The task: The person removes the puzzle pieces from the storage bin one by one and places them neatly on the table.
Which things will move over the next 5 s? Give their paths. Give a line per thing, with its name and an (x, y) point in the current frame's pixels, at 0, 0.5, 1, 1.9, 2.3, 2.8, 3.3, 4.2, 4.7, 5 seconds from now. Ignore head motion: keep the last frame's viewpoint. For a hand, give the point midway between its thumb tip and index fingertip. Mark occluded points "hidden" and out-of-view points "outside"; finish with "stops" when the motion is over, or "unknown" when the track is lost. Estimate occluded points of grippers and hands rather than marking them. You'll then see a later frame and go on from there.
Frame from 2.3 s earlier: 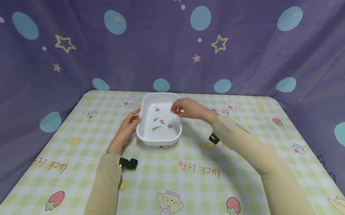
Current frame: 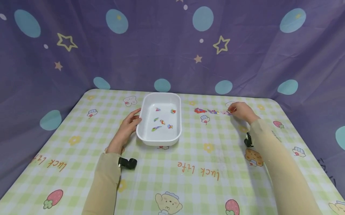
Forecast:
right hand: (227, 112) (227, 112) (228, 112) (198, 110) (184, 111) (171, 113) (164, 122) (164, 127) stops

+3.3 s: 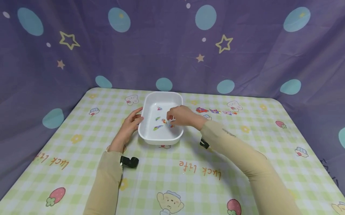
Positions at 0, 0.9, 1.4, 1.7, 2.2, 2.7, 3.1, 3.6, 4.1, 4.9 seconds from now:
round blue and red puzzle piece: (172, 125) hidden hidden hidden hidden (166, 121) (178, 111) (197, 108) (213, 106) (233, 106)
right hand: (166, 122) (166, 126) (166, 126) (166, 125) (166, 125) (165, 121) (173, 113) (189, 110) (206, 108) (226, 107)

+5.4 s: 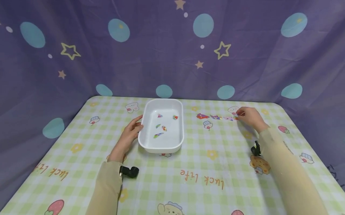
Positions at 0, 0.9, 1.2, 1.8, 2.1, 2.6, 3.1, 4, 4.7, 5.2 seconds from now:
right hand: (233, 115) (236, 117) (234, 115) (220, 110) (210, 109) (192, 111) (170, 120) (156, 135) (156, 137) (155, 138)

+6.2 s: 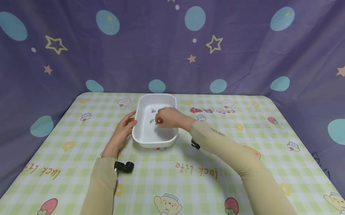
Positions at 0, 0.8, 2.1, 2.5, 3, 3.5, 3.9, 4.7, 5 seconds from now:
long purple and green puzzle piece: (158, 122) (187, 108) (196, 114) stops
right hand: (155, 124) (180, 110) (191, 114) (181, 109) (163, 112) (155, 123) (154, 125) (157, 126) (157, 126)

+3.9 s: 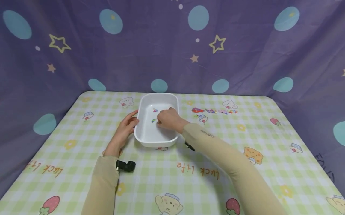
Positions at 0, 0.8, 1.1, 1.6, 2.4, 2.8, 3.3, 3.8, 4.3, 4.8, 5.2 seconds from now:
orange multicolored puzzle piece: (159, 123) (160, 124) (160, 124) (161, 118) (188, 103) (205, 104) (211, 111) (211, 115) stops
right hand: (156, 124) (159, 126) (158, 125) (157, 120) (181, 104) (198, 105) (205, 112) (206, 116) (206, 116) (196, 104) (179, 103)

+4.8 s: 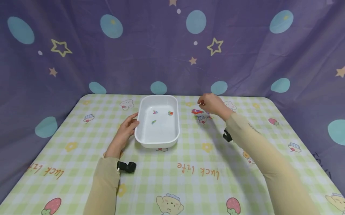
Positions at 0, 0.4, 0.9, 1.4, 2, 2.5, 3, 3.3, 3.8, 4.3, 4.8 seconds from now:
right hand: (195, 105) (178, 104) (159, 113) (151, 122) (152, 126) (157, 127) (158, 125) (155, 125) stops

